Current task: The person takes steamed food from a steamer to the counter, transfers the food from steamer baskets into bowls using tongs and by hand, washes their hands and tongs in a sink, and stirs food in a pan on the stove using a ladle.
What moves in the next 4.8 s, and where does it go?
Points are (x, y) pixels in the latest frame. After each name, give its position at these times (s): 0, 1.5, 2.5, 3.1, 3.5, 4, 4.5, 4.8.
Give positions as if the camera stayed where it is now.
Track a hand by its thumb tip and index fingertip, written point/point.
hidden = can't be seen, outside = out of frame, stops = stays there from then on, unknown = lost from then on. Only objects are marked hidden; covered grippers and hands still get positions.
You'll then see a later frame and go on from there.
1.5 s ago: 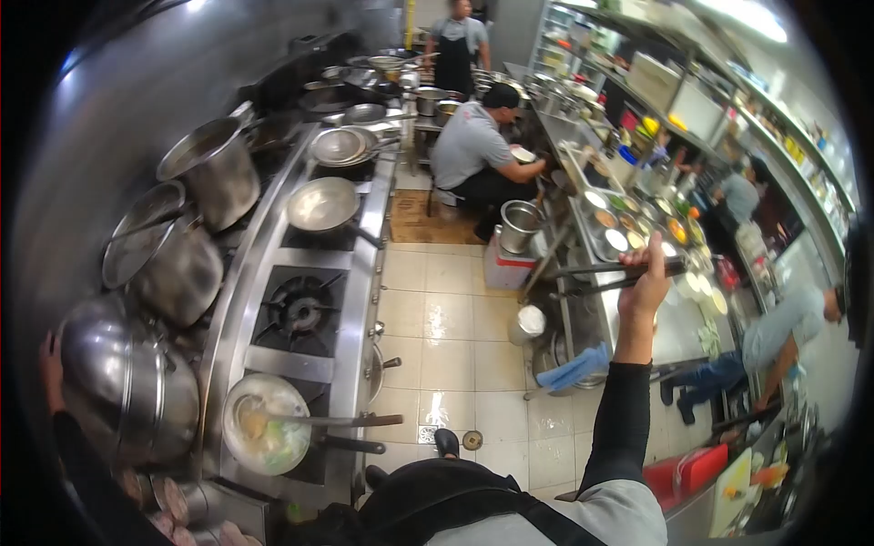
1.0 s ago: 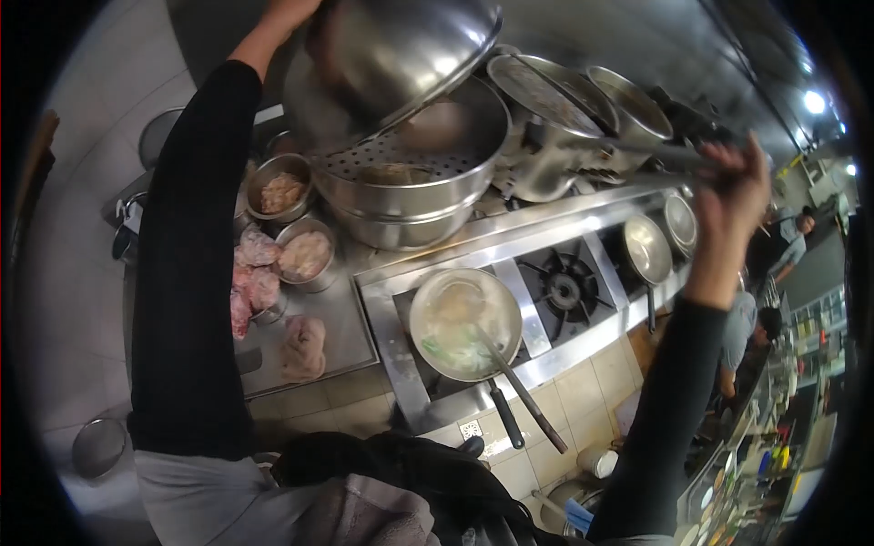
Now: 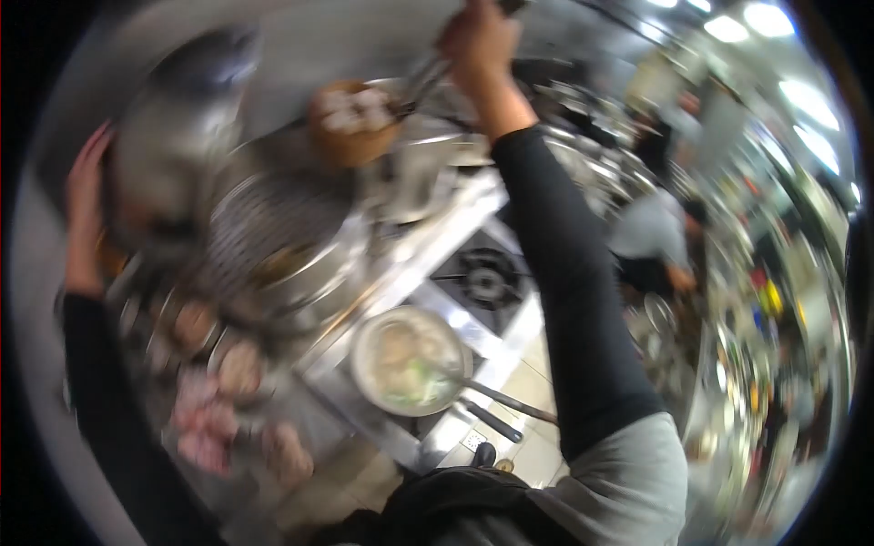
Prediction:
domed steel steamer lid: (178, 143) (253, 197) (256, 161) (252, 177) stops
long dark metal tongs: (437, 68) (755, 432) (496, 192) (654, 431) (677, 403) (671, 365) (669, 344) hidden
bamboo basket of dumplings: (354, 121) (711, 466) stops
left hand: (103, 136)/(111, 123) (221, 127)/(216, 122) (197, 92)/(198, 81) (551, 222)/(548, 209) (674, 406)/(667, 415) (667, 374)/(656, 376) (677, 360)/(673, 364) (672, 363)/(669, 364)
right hand: outside/(482, 20) (781, 408)/(775, 420) (599, 116)/(572, 135) (651, 431)/(658, 427) (669, 439)/(684, 422) (653, 479)/(654, 477) (639, 481)/(633, 485) (690, 465)/(688, 468)

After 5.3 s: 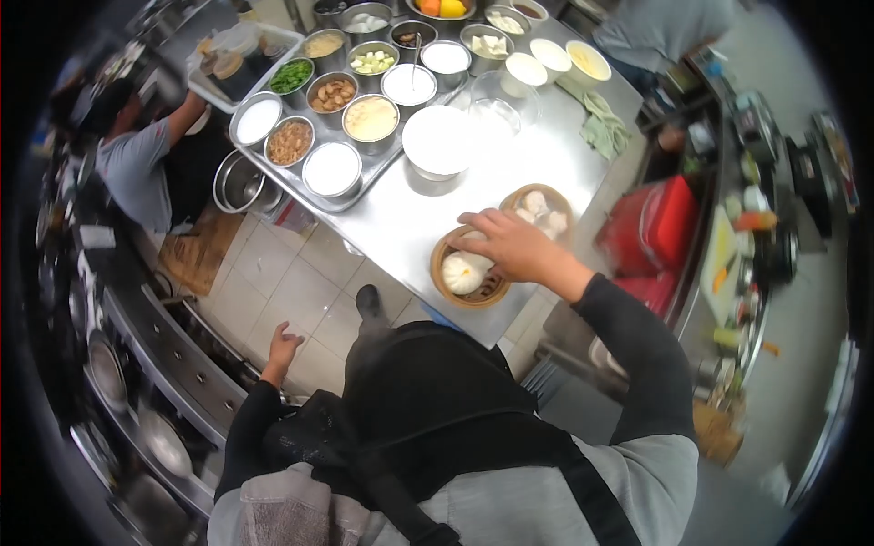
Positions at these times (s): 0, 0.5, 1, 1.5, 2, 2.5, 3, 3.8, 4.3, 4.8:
bamboo basket of dumplings: (541, 216) (541, 216) (541, 216) (541, 216) (541, 216) (541, 216) (541, 216) (541, 216) (562, 206) (509, 234)
bamboo basket for buns: (470, 268) (470, 268) (470, 268) (470, 268) (477, 265) (474, 271) (474, 271) (480, 264) (484, 245) (531, 246)
white steamed bun: (475, 246) (490, 240) (586, 69) hidden hidden hidden hidden hidden hidden hidden
white steamed bun: (463, 273) (463, 273) (463, 273) (463, 273) (463, 273) (461, 276) (481, 252) hidden hidden hidden
steamed dumpling: (535, 202) (535, 202) (535, 202) (535, 202) (535, 202) (535, 202) (535, 202) (535, 202) (563, 186) (512, 214)
steamed dumpling: (523, 219) (523, 219) (523, 219) (523, 219) (523, 219) (523, 219) (523, 219) (523, 219) (551, 200) (496, 232)
left hand: (304, 339)/(290, 322) (352, 393)/(330, 386) (380, 406)/(359, 403) (430, 411)/(412, 409) (462, 301)/(434, 294) (450, 330)/(430, 322) (431, 362)/(405, 355) (471, 290)/(448, 296) (460, 264)/(446, 265) (460, 255)/(452, 245)
right hand: (497, 265)/(458, 244) (512, 266)/(488, 237) (594, 91)/(588, 56) (580, 40)/(579, 34) (559, 168)/(558, 161) (474, 278)/(473, 252) (494, 262)/(484, 215) (586, 178)/(583, 172) (601, 208)/(592, 197) (574, 222)/(560, 202)

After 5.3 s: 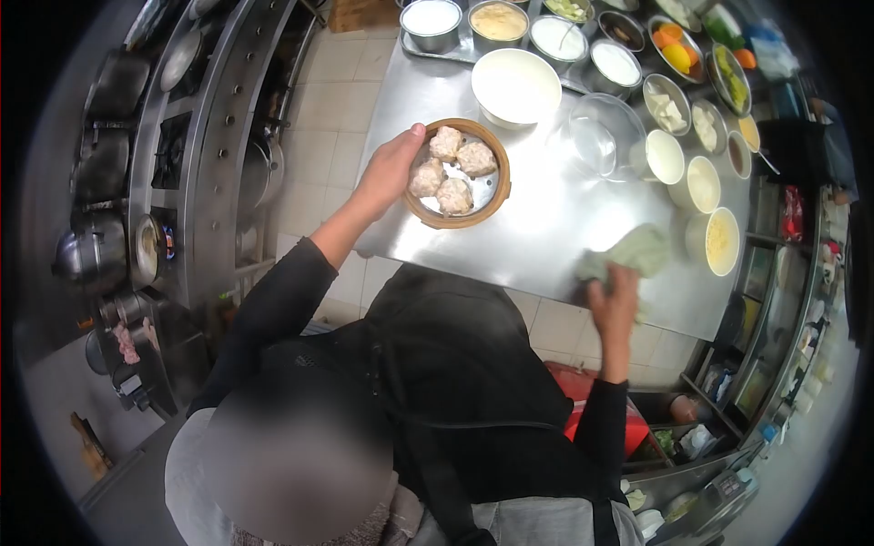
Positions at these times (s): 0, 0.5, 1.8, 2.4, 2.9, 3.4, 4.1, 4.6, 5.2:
bamboo basket of dumplings: (455, 172) (494, 173) stops
green cloth: (627, 259) (564, 233) (416, 138) stops
shiny steel serving tongs: hidden hidden hidden hidden hidden hidden (574, 348) (524, 235) (529, 198)
left hand: (420, 128)/(433, 138) (411, 139)/(430, 141) outside unknown
right hand: (595, 281)/(612, 262) (547, 273)/(568, 246) (382, 287)/(401, 302) (371, 307)/(365, 317) (360, 297)/(353, 304) unknown

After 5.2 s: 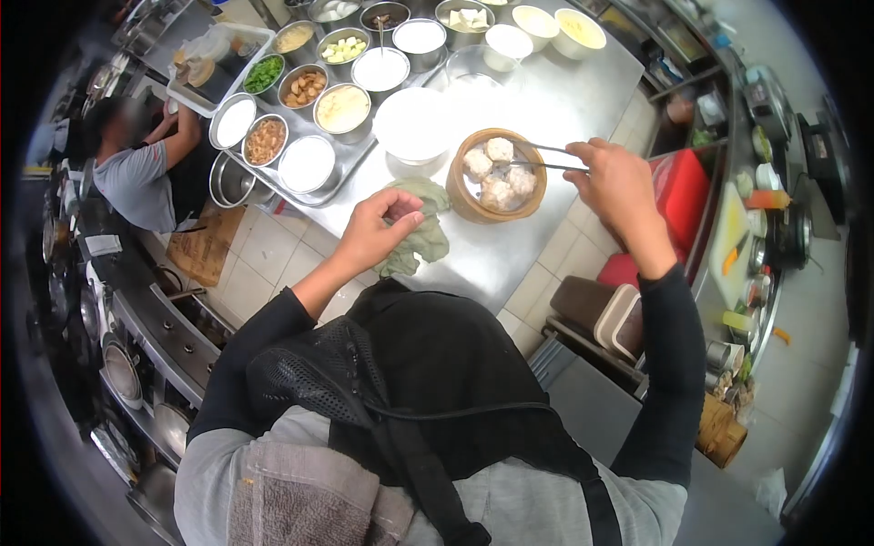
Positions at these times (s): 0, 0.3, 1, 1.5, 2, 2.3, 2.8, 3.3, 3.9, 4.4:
shiny steel serving tongs: (544, 157) (546, 151) (549, 152) (541, 153) (533, 153) (543, 152) (532, 145) (533, 153) (540, 156) (585, 45)
steamed dumpling: (500, 150) (500, 148) (501, 150) (499, 151) (497, 150) (497, 148) (497, 148) (496, 148) (504, 141) (552, 30)
left hand: (419, 219)/(417, 208) (421, 222)/(419, 209) (466, 177)/(455, 146) (469, 178)/(461, 149) (468, 178)/(460, 148) (468, 179)/(461, 151) (466, 178)/(457, 148) (451, 184)/(425, 144) (367, 214)/(341, 175) (315, 235)/(285, 206)
right hand: (573, 174)/(575, 152) (578, 167)/(578, 150) (572, 151)/(601, 178) (564, 152)/(592, 179) (558, 152)/(594, 182) (565, 149)/(593, 179) (557, 150)/(581, 175) (560, 159)/(577, 175) (574, 172)/(581, 180) (603, 65)/(612, 71)

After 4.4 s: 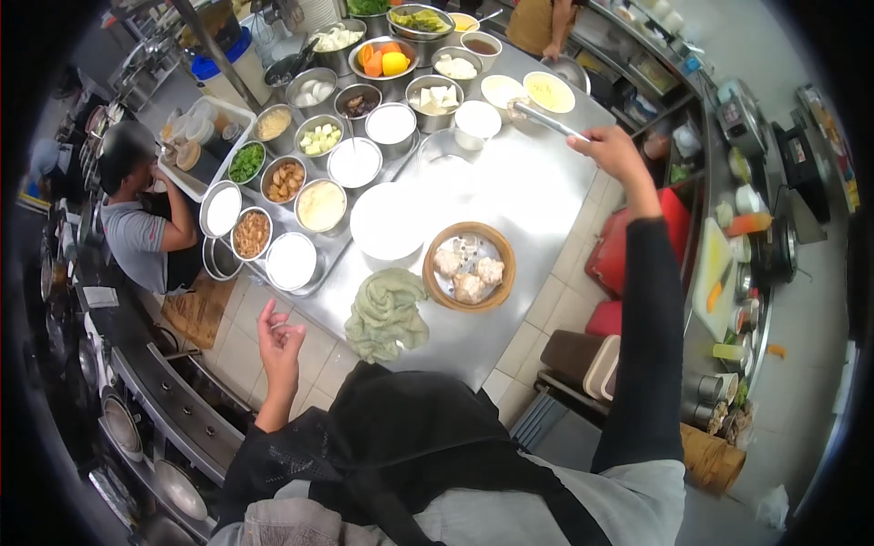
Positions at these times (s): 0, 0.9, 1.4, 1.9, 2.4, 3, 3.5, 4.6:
bamboo basket of dumplings: (468, 266) (468, 266) (469, 266) (494, 259) (495, 260) (493, 258) (495, 255) (469, 245)
shiny steel serving tongs: (550, 121) (546, 178) (542, 217) (565, 279) (531, 253) (532, 259) (528, 254) (500, 243)
steamed dumpling: (516, 111) (476, 124) stops
steamed dumpling: (448, 259) (448, 259) (448, 259) (448, 259) (448, 259) (448, 259) (448, 259) (462, 229)
left hand: (303, 331)/(274, 302) (298, 322)/(274, 296) (450, 295)/(419, 265) (469, 258)/(465, 231) (471, 262)/(454, 225) (470, 262)/(440, 215) (469, 261)/(437, 213) (370, 313)/(342, 267)
right hand: (568, 143)/(578, 144) (541, 139)/(553, 130) (573, 211)/(598, 249) (594, 281)/(593, 311) (550, 245)/(579, 282) (549, 249)/(580, 289) (550, 248)/(580, 287) (514, 267)/(543, 254)

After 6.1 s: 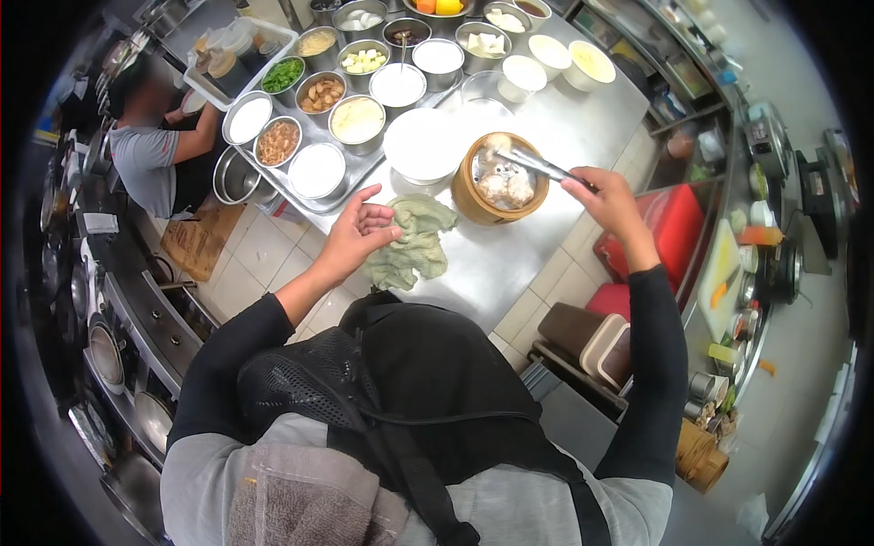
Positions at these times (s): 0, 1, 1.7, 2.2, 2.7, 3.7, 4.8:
bamboo basket of dumplings: (501, 177) (501, 177) (501, 177) (501, 177) (501, 177) (536, 205) (544, 201)
shiny steel serving tongs: (544, 167) (611, 129) (587, 114) (557, 64) (610, 119) (578, 206) (605, 198)
steamed dumpling: (497, 145) (569, 101) (569, 75) (539, 70) hidden hidden hidden
left hand: (396, 232)/(380, 190) (334, 229)/(322, 198) (358, 224)/(346, 191) (348, 227)/(337, 198) (480, 196)/(454, 187) (515, 194)/(510, 171) (521, 191)/(519, 168)
right hand: (565, 182)/(570, 179) (612, 140)/(623, 151) (599, 121)/(585, 135) (571, 77)/(582, 103) (635, 157)/(628, 180) (601, 208)/(618, 237) (623, 196)/(641, 225)

